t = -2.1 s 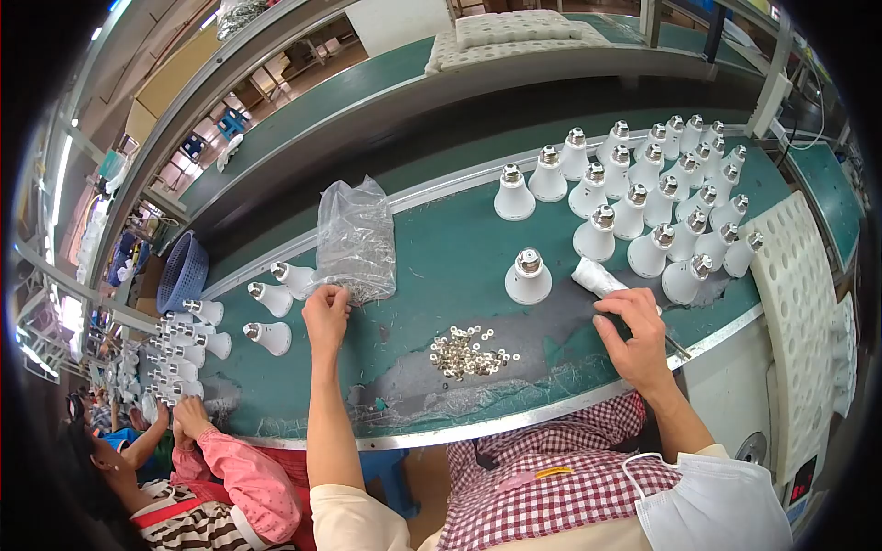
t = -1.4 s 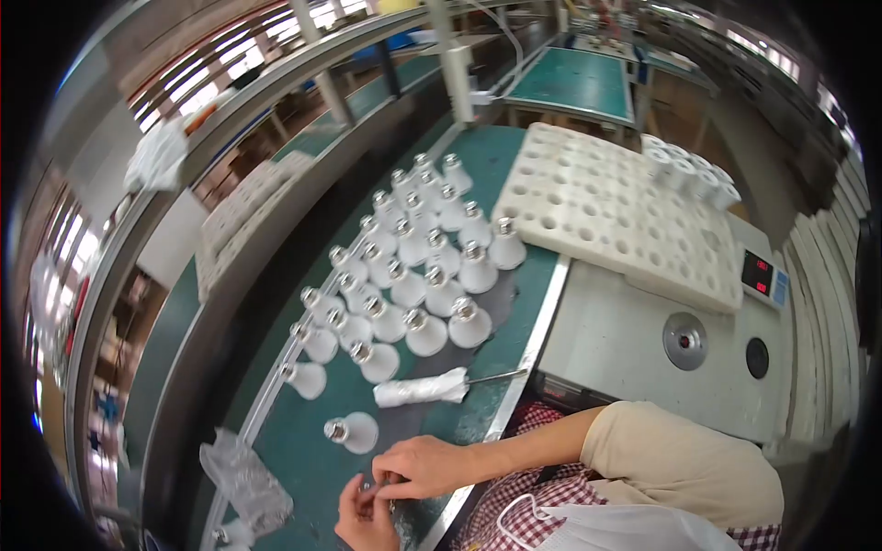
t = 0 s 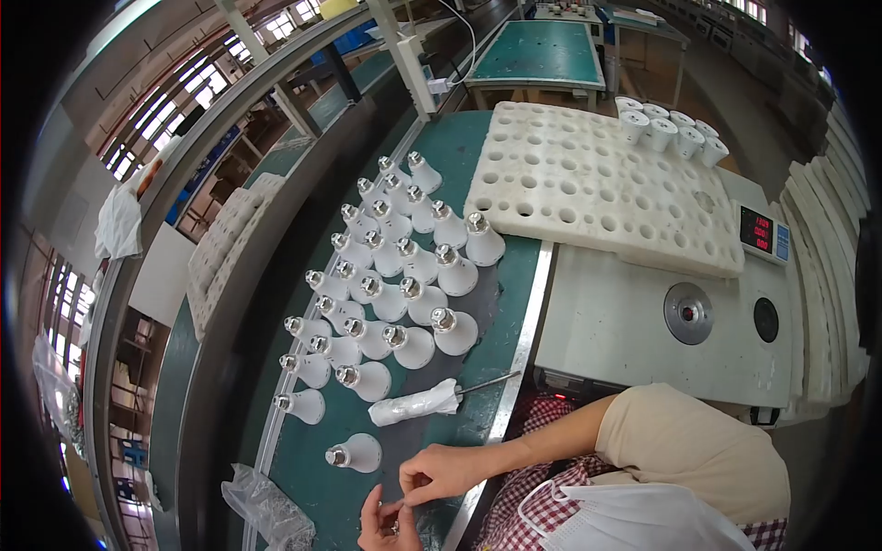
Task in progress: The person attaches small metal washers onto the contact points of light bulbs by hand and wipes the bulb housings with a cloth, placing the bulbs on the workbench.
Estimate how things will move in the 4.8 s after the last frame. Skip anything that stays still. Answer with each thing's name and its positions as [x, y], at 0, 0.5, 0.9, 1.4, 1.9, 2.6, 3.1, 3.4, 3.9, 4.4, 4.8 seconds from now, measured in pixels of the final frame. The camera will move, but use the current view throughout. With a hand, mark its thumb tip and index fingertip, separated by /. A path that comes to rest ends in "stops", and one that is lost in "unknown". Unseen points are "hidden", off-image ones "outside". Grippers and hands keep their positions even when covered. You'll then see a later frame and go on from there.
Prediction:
left hand: [403, 505]/[377, 489] [409, 508]/[384, 487] [300, 477]/[276, 459] [394, 497]/[389, 497] [385, 491]/[381, 491] [385, 487]/[379, 486] [385, 489]/[371, 487] [387, 489]/[373, 488] [340, 469]/[312, 463] [342, 460]/[324, 451] [325, 463]/[319, 450]
right hand: [407, 499]/[414, 492] [408, 490]/[415, 493] [398, 468]/[404, 470] [397, 485]/[398, 478] [394, 485]/[397, 479] [385, 482]/[394, 485] [379, 478]/[389, 488] [378, 482]/[390, 485] [325, 450]/[333, 445] [329, 451]/[338, 442] [327, 447]/[335, 435]

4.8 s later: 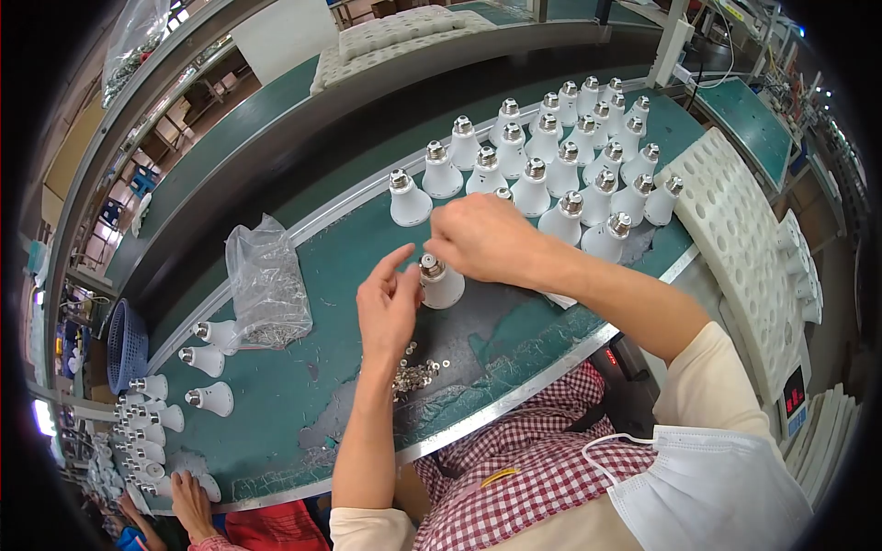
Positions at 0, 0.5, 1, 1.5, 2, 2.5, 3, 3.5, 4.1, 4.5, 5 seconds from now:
white light bulb with metal base: [440, 281] [444, 280] [440, 279] [440, 279] [440, 279] [440, 279] [443, 280] [441, 281] [451, 204] stops
white light bulb with metal base: [219, 335] [219, 335] [219, 335] [219, 335] [219, 335] [219, 335] [219, 335] [219, 335] [219, 335] [222, 338] [283, 299]
screwdriver with white cloth-wrapped handle: [554, 295] [554, 295] [539, 280] [535, 280] [533, 280] [532, 285] [509, 273] [474, 250] [481, 287] [471, 247] [512, 261]
left hand: [417, 265]/[413, 249] [426, 250]/[433, 251] [392, 343]/[390, 339] [399, 307]/[397, 298] [426, 259]/[427, 249] [425, 250]/[424, 245] [433, 257]/[437, 254] [440, 279]/[428, 260] [436, 240]/[425, 209] [211, 318]/[189, 308] [270, 301]/[238, 270]
right hand: [441, 249]/[457, 244] [513, 272]/[525, 275] [560, 304]/[565, 276] [557, 305]/[564, 279] [553, 302]/[560, 278] [554, 303]/[554, 279] [548, 282]/[525, 266] [518, 281]/[502, 242] [513, 304]/[500, 275] [491, 267]/[482, 239] [535, 285]/[529, 256]

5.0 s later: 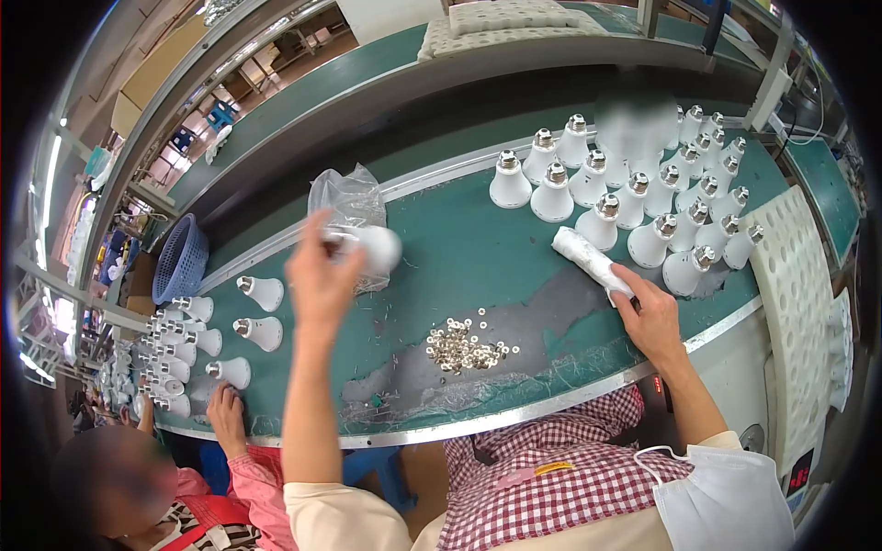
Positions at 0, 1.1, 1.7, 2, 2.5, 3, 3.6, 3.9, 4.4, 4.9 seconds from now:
white light bulb with metal base: [371, 249] [502, 269] stops
screwdriver with white cloth-wrapped handle: [598, 266] [621, 273] stops
left hand: [358, 248]/[331, 211] [357, 306]/[355, 305] [514, 332]/[508, 329] [521, 333]/[516, 327] [530, 335]/[525, 330] [455, 251]/[450, 249] [536, 333]/[531, 328] [535, 328]/[529, 324] [533, 324]/[529, 320] [546, 340]/[539, 336]
right hand: [617, 295]/[619, 266] [618, 305]/[618, 286] [527, 326]/[529, 327] [530, 326]/[529, 326] [537, 324]/[538, 323] [587, 265]/[590, 282] [552, 320]/[550, 324] [559, 328]/[562, 321] [552, 331]/[556, 333] [561, 337]/[561, 343]

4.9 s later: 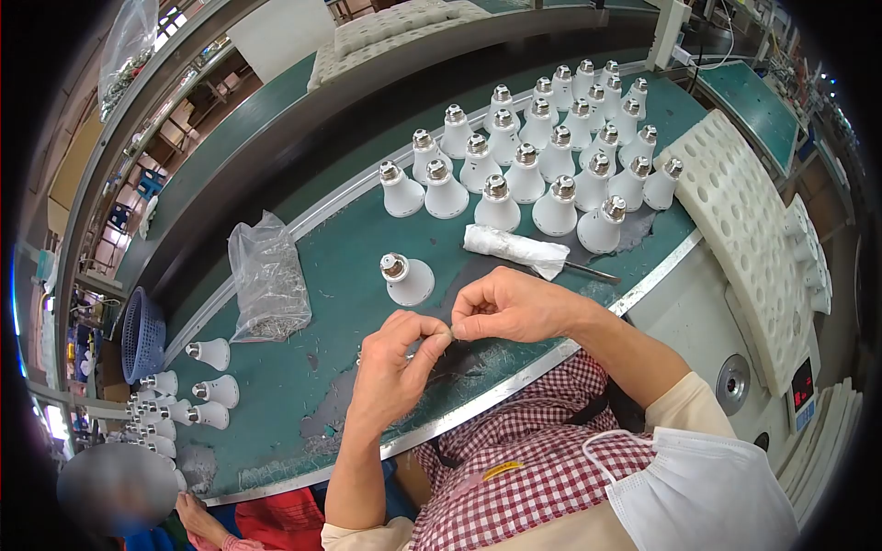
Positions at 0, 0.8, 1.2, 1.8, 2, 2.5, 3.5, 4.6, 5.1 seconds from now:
left hand: [445, 340]/[439, 337] [431, 313]/[425, 310] [381, 310]/[375, 305] [396, 272]/[378, 256] [393, 270]/[379, 256] [394, 270]/[380, 257] [378, 253]/[392, 257] [385, 263]/[379, 255] [390, 262]/[389, 254]
right hand: [458, 333]/[465, 339] [436, 298]/[437, 315] [407, 272]/[417, 281] [391, 246]/[402, 247] [389, 250]/[402, 250] [389, 256]/[398, 250] [486, 260]/[493, 254] [535, 268]/[542, 242] unknown

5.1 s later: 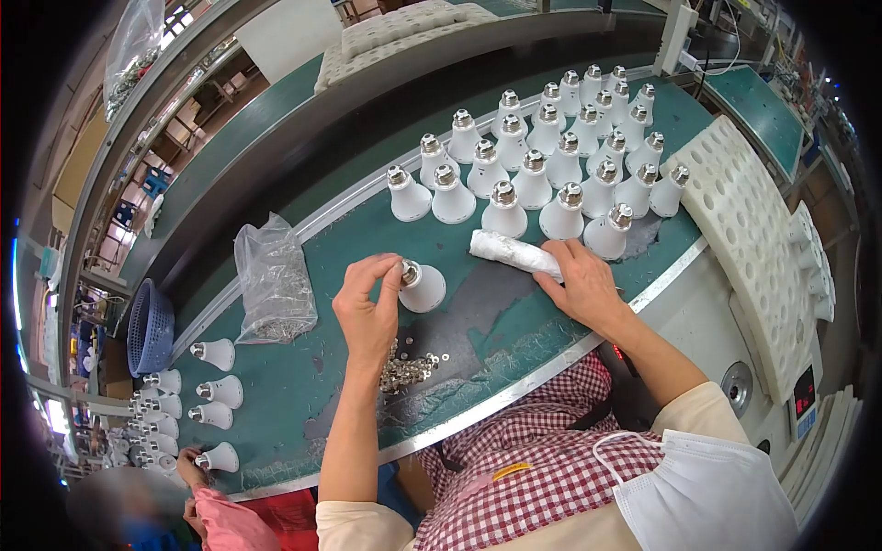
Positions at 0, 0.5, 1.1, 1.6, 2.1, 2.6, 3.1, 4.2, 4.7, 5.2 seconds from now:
white light bulb with metal base: [420, 285] [420, 285] [420, 285] [420, 285] [420, 285] [413, 251] [408, 207] stops
white light bulb with metal base: [215, 354] [215, 354] [215, 354] [215, 354] [215, 354] [217, 354] [217, 350] [436, 290] stops
screwdriver with white cloth-wrapped handle: [526, 256] [526, 256] [510, 275] [452, 245] [446, 256] [432, 289] [426, 258] [505, 247] stops
left hand: [397, 267]/[396, 260] [397, 274]/[397, 264] [400, 261]/[405, 260] [410, 292]/[400, 264] [403, 294]/[395, 270] [193, 346]/[167, 346] [204, 342]/[191, 337] [293, 337]/[290, 337] [297, 340]/[293, 338] [300, 331]/[296, 332]

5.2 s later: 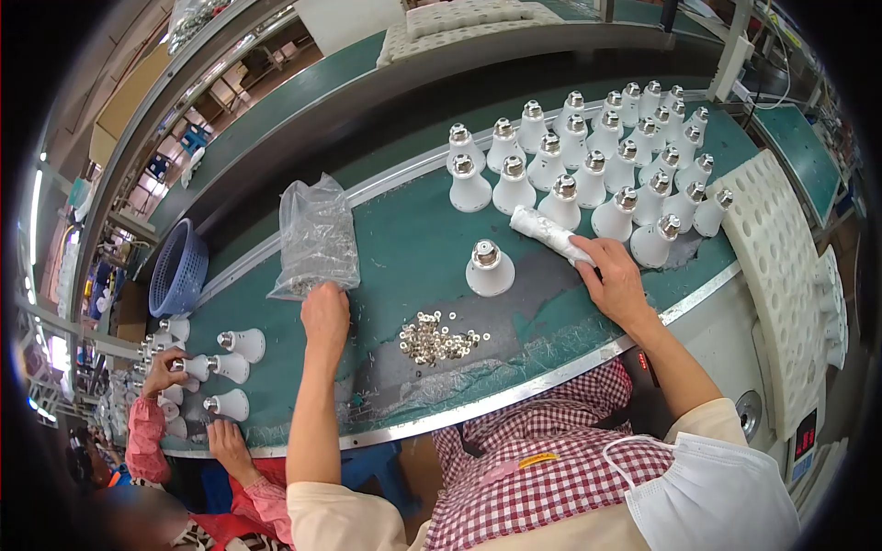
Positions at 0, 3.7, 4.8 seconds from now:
left hand: [339, 293]/[334, 294] [520, 321]/[516, 314] [522, 313]/[520, 304]
right hand: [583, 264]/[577, 239] [532, 324]/[540, 313] [531, 303]/[530, 313]

